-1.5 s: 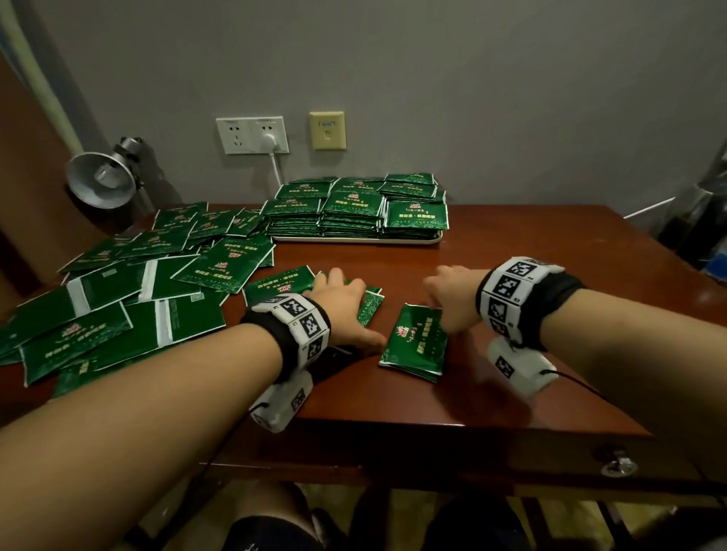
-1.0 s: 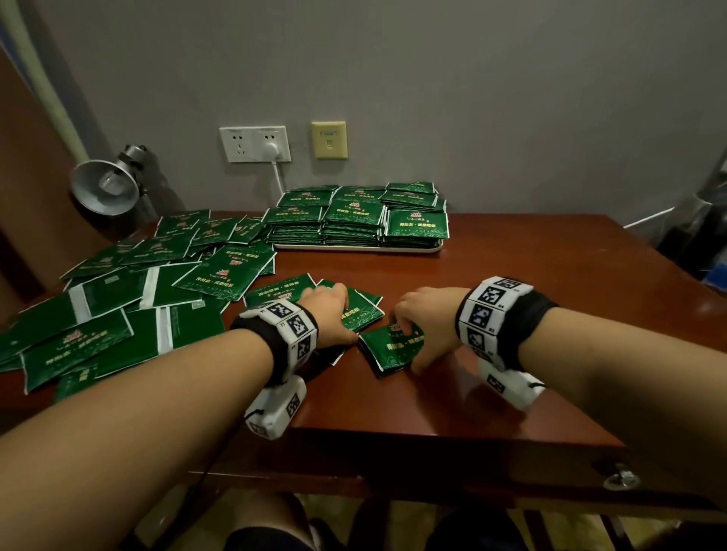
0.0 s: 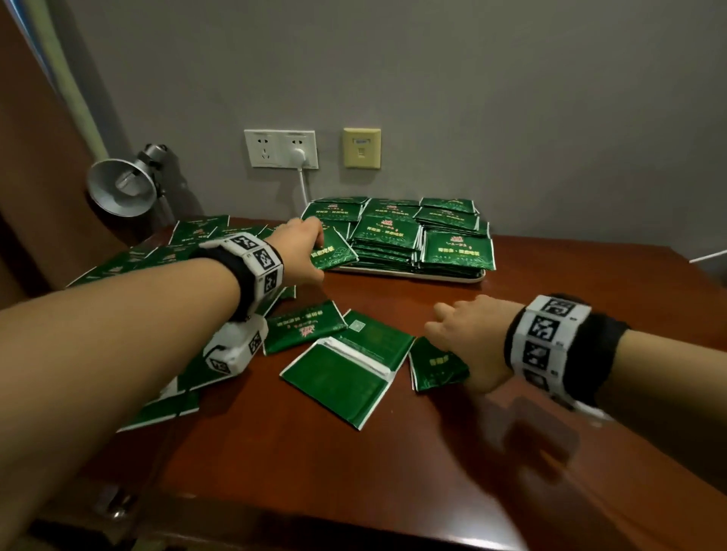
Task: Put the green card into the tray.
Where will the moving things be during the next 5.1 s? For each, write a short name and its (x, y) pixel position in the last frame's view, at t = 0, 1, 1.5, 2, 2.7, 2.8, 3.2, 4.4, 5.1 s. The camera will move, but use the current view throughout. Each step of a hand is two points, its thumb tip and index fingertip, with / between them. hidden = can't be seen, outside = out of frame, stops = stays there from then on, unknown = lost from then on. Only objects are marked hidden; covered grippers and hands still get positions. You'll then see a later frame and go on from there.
green card packet: (445, 364) (330, 193) (333, 207) stops
green card packet: (325, 248) (318, 224) stops
green card packet: (303, 326) (303, 326) (303, 326) (303, 326) (311, 352) (312, 351) (315, 352) (318, 358) (323, 368)
green card packet: (349, 366) (349, 366) (349, 366) (349, 366) (361, 387) (359, 387) (361, 387) (418, 366) (416, 390)
left hand: (324, 278)/(320, 247) (314, 234)/(305, 209) (304, 243)/(302, 216) (305, 267)/(306, 241) (339, 378)/(349, 339) (340, 379)/(349, 339) (340, 377)/(348, 340) (311, 372)/(334, 332) (348, 377)/(314, 344)
right hand: (465, 385)/(441, 340) (331, 204)/(336, 190) (351, 212)/(352, 194) (362, 275)/(362, 250) (365, 466)/(370, 358) (359, 460)/(372, 367) (389, 465)/(373, 423) (409, 364)/(428, 334) (452, 407)/(382, 358)

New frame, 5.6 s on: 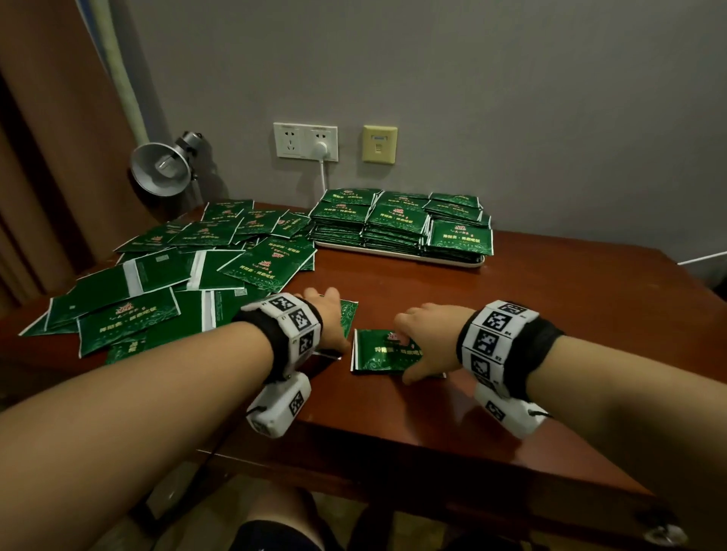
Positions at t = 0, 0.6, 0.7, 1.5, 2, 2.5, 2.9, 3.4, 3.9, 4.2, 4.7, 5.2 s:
green card packet: (334, 320) (341, 325) (340, 325) (363, 276) (411, 214) (408, 217) (407, 221) (406, 220) (399, 216) stops
green card packet: (392, 351) (406, 347) (409, 347) (441, 285) (460, 232) (452, 227) (453, 227) (452, 227) (460, 230) stops
green card packet: (207, 311) (207, 311) (207, 311) (207, 311) (207, 311) (207, 311) (207, 311) (207, 311) (207, 311) (207, 311) (230, 312) (366, 327)
green card packet: hidden hidden hidden hidden hidden hidden hidden hidden hidden hidden (169, 304) (313, 308)
left hand: (345, 350)/(330, 311) (344, 352)/(336, 303) (341, 358)/(336, 307) (361, 309)/(363, 251) (403, 235)/(415, 197) (392, 227)/(417, 209) (404, 251)/(422, 211) (404, 247)/(420, 211) (305, 273)/(318, 236) (218, 339)/(212, 298) (237, 347)/(241, 316) (350, 367)/(356, 349)
right hand: (400, 382)/(405, 340) (416, 380)/(407, 324) (422, 373)/(409, 324) (450, 311)/(451, 279) (466, 253)/(468, 230) (454, 248)/(465, 224) (446, 261)/(456, 222) (441, 256)/(453, 222) (362, 277)/(362, 243) (273, 322)/(248, 299) (273, 329)/(254, 309) (389, 339)/(373, 322)

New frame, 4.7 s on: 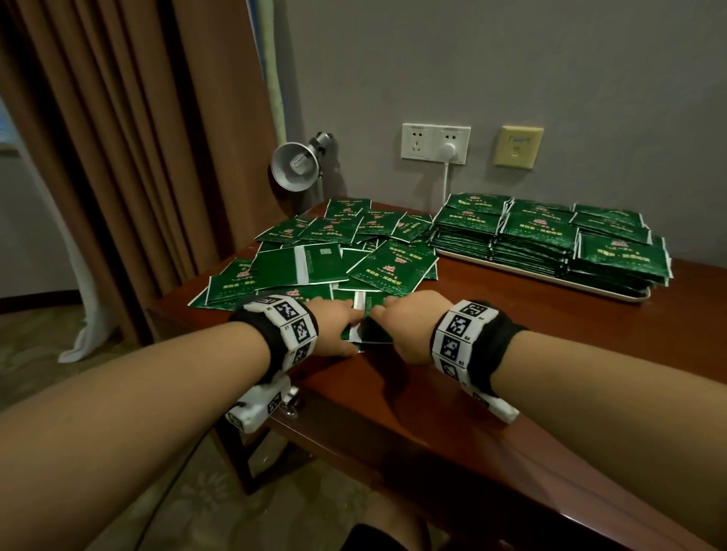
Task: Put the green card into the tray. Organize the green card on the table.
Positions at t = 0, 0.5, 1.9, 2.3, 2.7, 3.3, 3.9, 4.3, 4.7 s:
green card packet: (359, 315) (510, 360) (605, 453) (608, 424) (607, 414) (602, 413) (598, 412) (598, 411) (615, 402)
green card packet: (304, 298) (446, 326) (532, 363) (527, 355) (524, 353) (528, 351) (514, 326) (497, 327) (492, 320)
left hand: (360, 351)/(363, 319) (481, 399)/(486, 379) (493, 373)/(502, 357) (503, 370)/(491, 321) (502, 370)/(487, 315) (516, 354)/(514, 309) (493, 302)/(510, 276) (479, 286)/(483, 292) (478, 278)/(475, 275)
right hand: (397, 339)/(378, 315) (530, 376)/(511, 352) (559, 426)/(582, 386) (564, 398)/(612, 400) (564, 389)/(624, 401) (560, 389)/(609, 395) (561, 387)/(605, 391) (561, 386)/(604, 389) (589, 367)/(632, 387)

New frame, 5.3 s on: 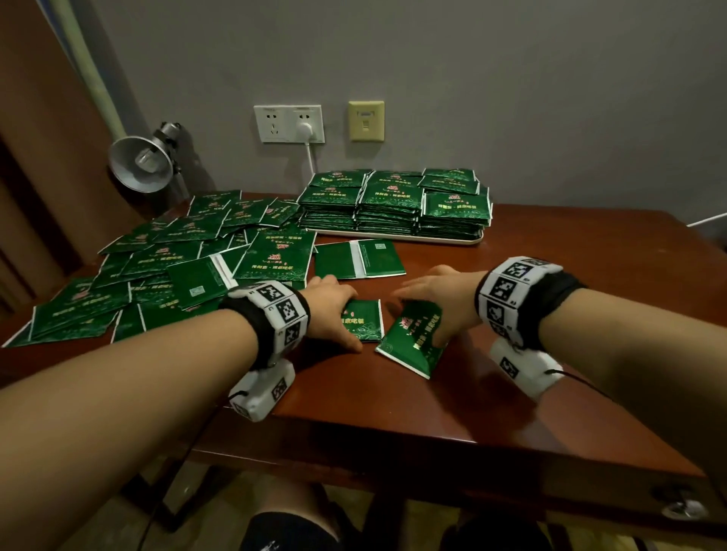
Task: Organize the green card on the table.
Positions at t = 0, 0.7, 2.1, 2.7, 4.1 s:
green card packet: (416, 337) (441, 328) (453, 180) stops
green card packet: (348, 320) (349, 290) (402, 178) (395, 177) (395, 177)
green card packet: (358, 259) (358, 259) (358, 259) (358, 259) (421, 250)
green card packet: (276, 256) (276, 256) (276, 256) hidden (307, 236)
left hand: (364, 346)/(355, 293) (360, 335)/(352, 271) (404, 189)/(409, 158) (361, 232)/(361, 220) (296, 218)/(304, 218)
right hand: (427, 346)/(391, 297) (448, 365)/(444, 302) (440, 189)/(452, 157) (402, 240)/(393, 214) (395, 221)/(402, 216)

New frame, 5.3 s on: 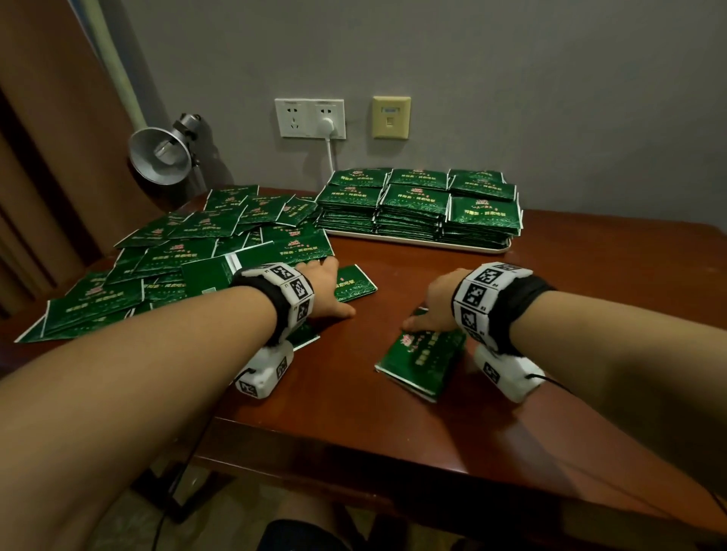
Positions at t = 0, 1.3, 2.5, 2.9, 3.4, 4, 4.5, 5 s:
green card packet: (424, 356) (445, 253) (478, 173) stops
green card packet: (341, 285) (379, 215) (421, 169) stops
green card packet: (301, 279) (301, 279) (301, 279) (301, 279) (301, 279) (301, 279) (356, 294) (377, 272)
green card packet: (290, 339) (290, 339) (290, 339) (290, 339) (274, 343) (278, 344) (301, 360) (311, 336)
left hand: (357, 311)/(332, 269) (378, 246)/(373, 201) (407, 168)/(417, 140) (351, 298)/(346, 258) (318, 341)/(286, 313) (320, 349)/(309, 303) (304, 369)/(353, 336) (297, 333)/(334, 309)
right hand: (395, 322)/(443, 316) (457, 284)/(450, 237) (472, 174)/(464, 155) (393, 292)/(379, 260) (346, 371)/(333, 307) (347, 373)/(346, 295) (397, 288)/(393, 290) (408, 256)/(420, 266)

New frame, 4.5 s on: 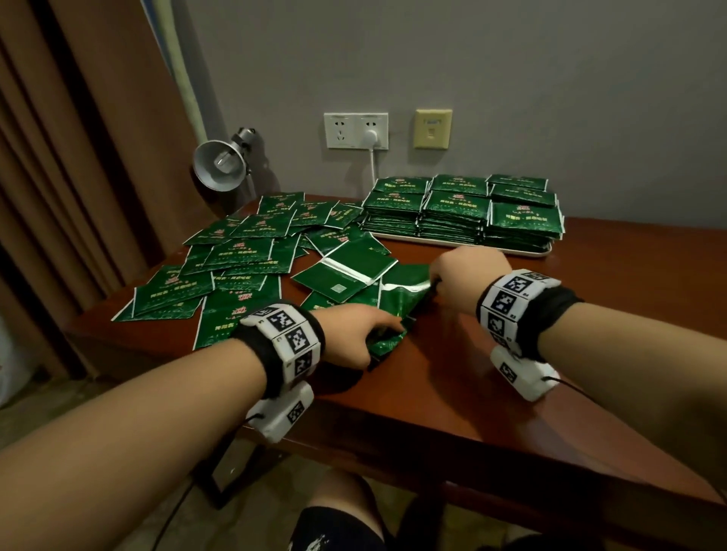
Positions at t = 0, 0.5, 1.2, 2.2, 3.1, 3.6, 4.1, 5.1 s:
green card packet: (404, 290) (427, 268) (460, 325) (472, 326) (466, 331) (460, 335) (468, 346) (475, 271)
green card packet: (369, 337) (377, 315) hidden (410, 273) (406, 320) (406, 324) (408, 320) (387, 256)
left hand: (361, 353)/(404, 326) (355, 320)/(387, 301) (420, 299)/(449, 305) (389, 247)/(386, 226) (410, 341)/(404, 291) (414, 346)/(407, 292) (412, 347)/(407, 301) (384, 281)/(390, 238)
right hand: (445, 283)/(440, 285) (458, 253)/(469, 262) (471, 311)/(457, 278) (421, 267)/(433, 272) (451, 329)/(476, 326) (436, 338)/(448, 291) (471, 363)/(459, 319) (485, 305)/(484, 268)

